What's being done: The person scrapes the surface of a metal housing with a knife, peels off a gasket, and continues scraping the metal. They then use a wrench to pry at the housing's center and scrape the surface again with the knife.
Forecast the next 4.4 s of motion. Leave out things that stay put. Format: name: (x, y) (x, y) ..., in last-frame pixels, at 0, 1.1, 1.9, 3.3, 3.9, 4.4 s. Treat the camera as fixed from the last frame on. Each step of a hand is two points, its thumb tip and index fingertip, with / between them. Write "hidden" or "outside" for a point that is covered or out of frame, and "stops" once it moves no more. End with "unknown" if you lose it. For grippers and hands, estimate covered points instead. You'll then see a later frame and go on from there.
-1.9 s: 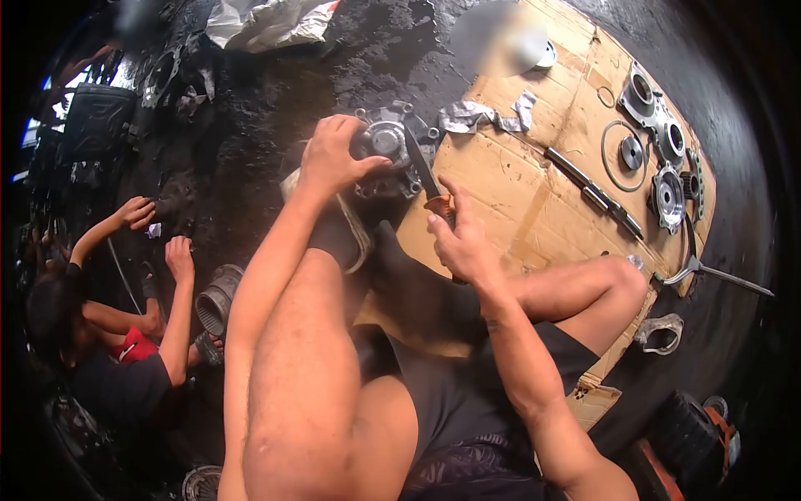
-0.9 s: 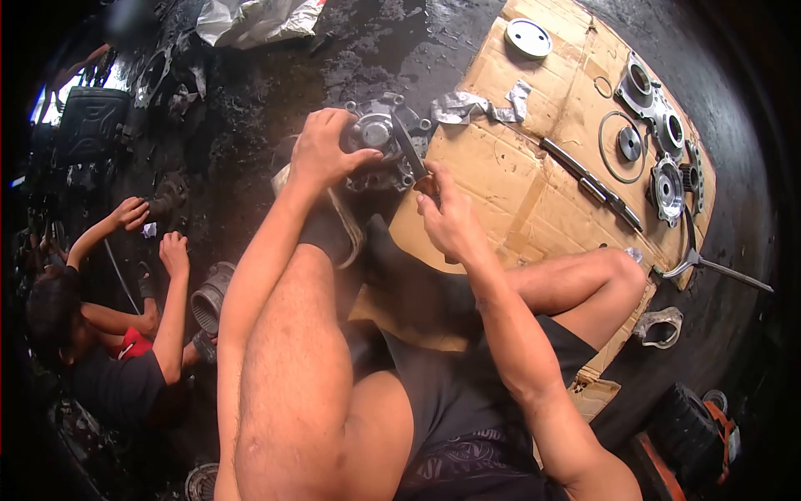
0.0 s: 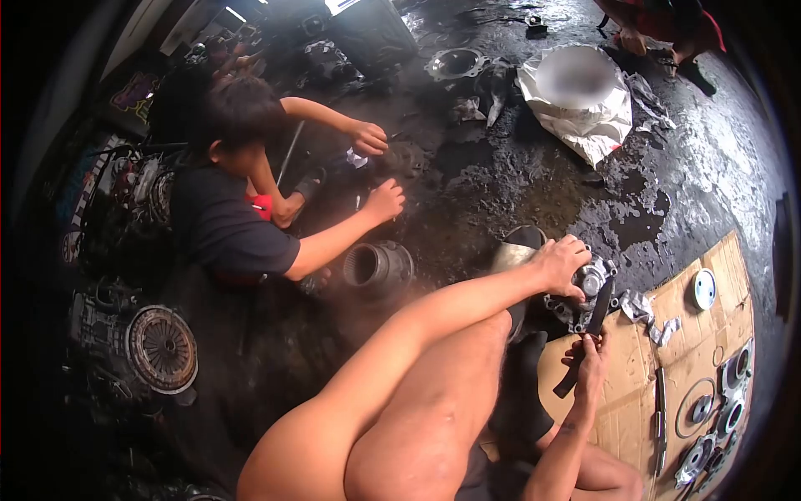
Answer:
knife with dark handle: (589, 338) (595, 322) (592, 325) (598, 322) (597, 326) (585, 333)
right hand: (589, 328)/(591, 322) (594, 290)/(604, 302) (589, 297)/(590, 307) (606, 297)/(591, 317) (602, 302)/(588, 324) (599, 308)/(578, 322)

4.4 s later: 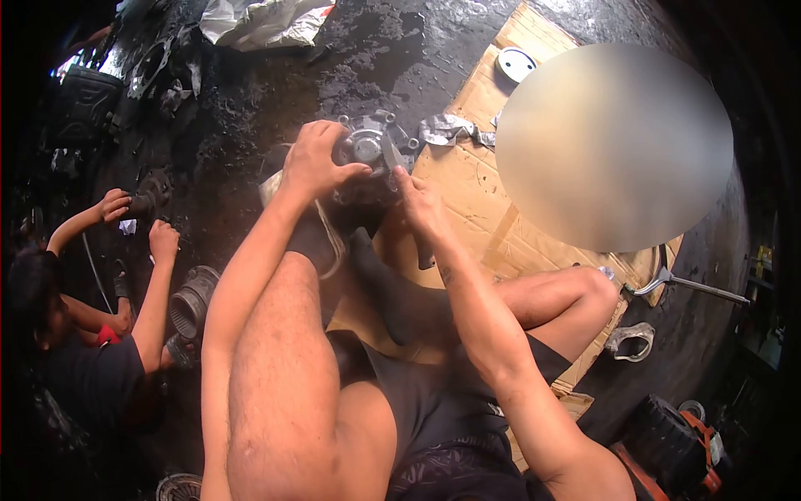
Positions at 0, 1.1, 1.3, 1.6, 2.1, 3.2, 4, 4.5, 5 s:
knife with dark handle: (405, 194) (407, 193) (409, 189) (409, 183) (410, 166) (411, 152) (407, 153) (405, 148) (401, 145)
left hand: (362, 164)/(345, 128) (364, 165)/(343, 129) (364, 164)/(343, 128) (363, 165)/(344, 129) (361, 164)/(345, 129) (362, 167)/(334, 108) stops
right hand: (398, 163)/(392, 189) (401, 164)/(396, 193) (401, 159)/(397, 187) (400, 154)/(403, 178) (400, 150)/(406, 173) (393, 141)/(410, 167) (390, 138)/(410, 159) (390, 136)/(409, 156) (382, 140)/(402, 151)

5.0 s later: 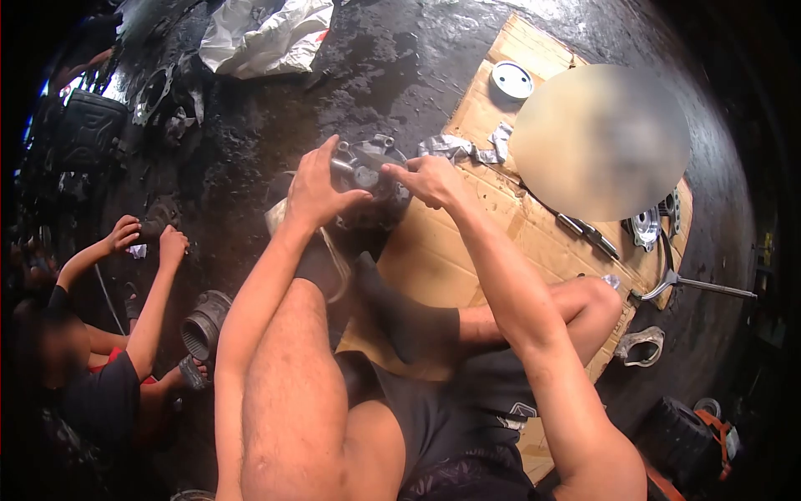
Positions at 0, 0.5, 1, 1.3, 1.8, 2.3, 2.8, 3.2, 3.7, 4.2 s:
knife with dark handle: (400, 169) (402, 161) (403, 165) (407, 183) (405, 185) (401, 179) (406, 178) (410, 191) (406, 198) (422, 211)
right hand: (382, 165)/(402, 174) (382, 163)/(404, 169) (383, 162)/(406, 170) (391, 168)/(409, 186) (393, 174)/(412, 187) (390, 168)/(410, 181) (392, 167)/(411, 180) (395, 173)/(408, 187) (397, 179)/(405, 192) (412, 206)/(425, 218)

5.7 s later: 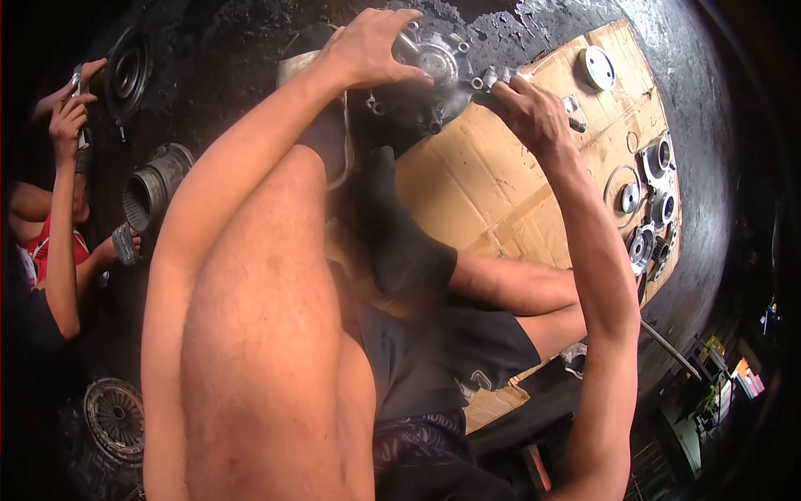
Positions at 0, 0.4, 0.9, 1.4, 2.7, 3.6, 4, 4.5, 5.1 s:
knife with dark handle: (507, 105) (510, 103) (507, 104) (503, 102) (439, 145) (444, 142) (438, 141) (425, 140) (420, 136)
right hand: (484, 99)/(500, 92) (484, 98)/(499, 93) (482, 99)/(495, 93) (475, 96)/(492, 92) (442, 122)/(442, 126) (448, 119)/(445, 126) (443, 116)/(443, 122) (433, 116)/(429, 123) (427, 110)/(424, 119)

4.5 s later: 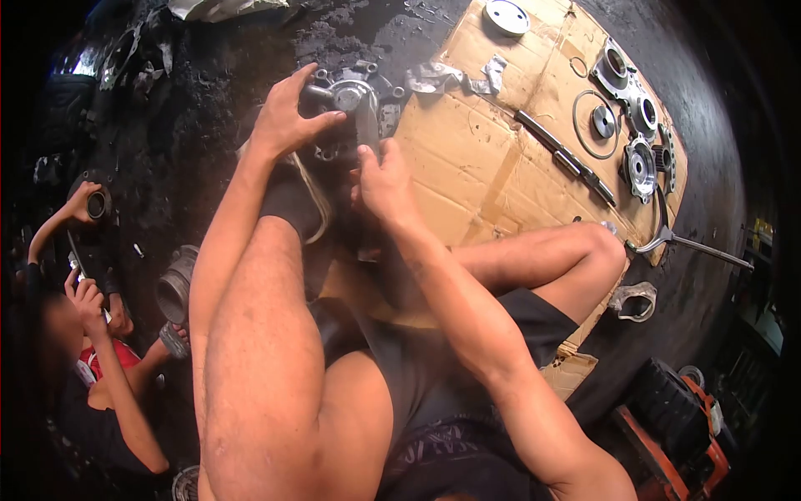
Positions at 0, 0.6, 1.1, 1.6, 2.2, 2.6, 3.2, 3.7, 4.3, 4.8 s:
left hand: (340, 114)/(312, 62) (349, 114)/(315, 62) (355, 116)/(317, 63) (359, 118)/(321, 62) stops
right hand: (364, 142)/(368, 149) (358, 140)/(363, 147) (357, 143)/(357, 157) (355, 146)/(354, 162) (359, 148)/(358, 164) (358, 148)/(357, 164) (359, 146)/(356, 162) (358, 145)/(354, 160) (361, 144)/(358, 159) (363, 141)/(360, 155)

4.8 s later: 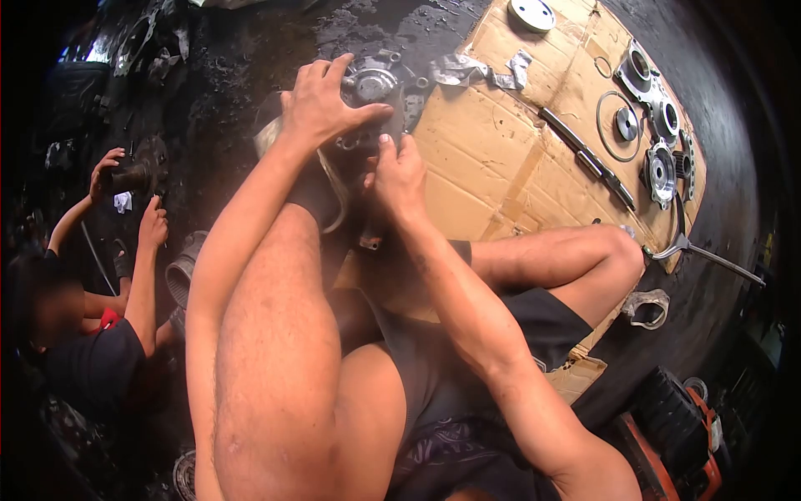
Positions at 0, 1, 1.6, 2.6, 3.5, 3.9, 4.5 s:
knife with dark handle: (387, 157) (393, 150) (389, 156) (391, 157) (452, 84) (452, 81) (457, 76)
left hand: (385, 107)/(345, 51) (387, 106)/(345, 52) (390, 108)/(346, 54) (382, 115)/(349, 56) (363, 128)/(348, 61) stops
right hand: (386, 130)/(382, 144) (390, 123)/(387, 138) (387, 128)/(383, 144) (385, 132)/(382, 146) (441, 91)/(437, 84) (449, 85)/(443, 81) (461, 76)/(446, 75)

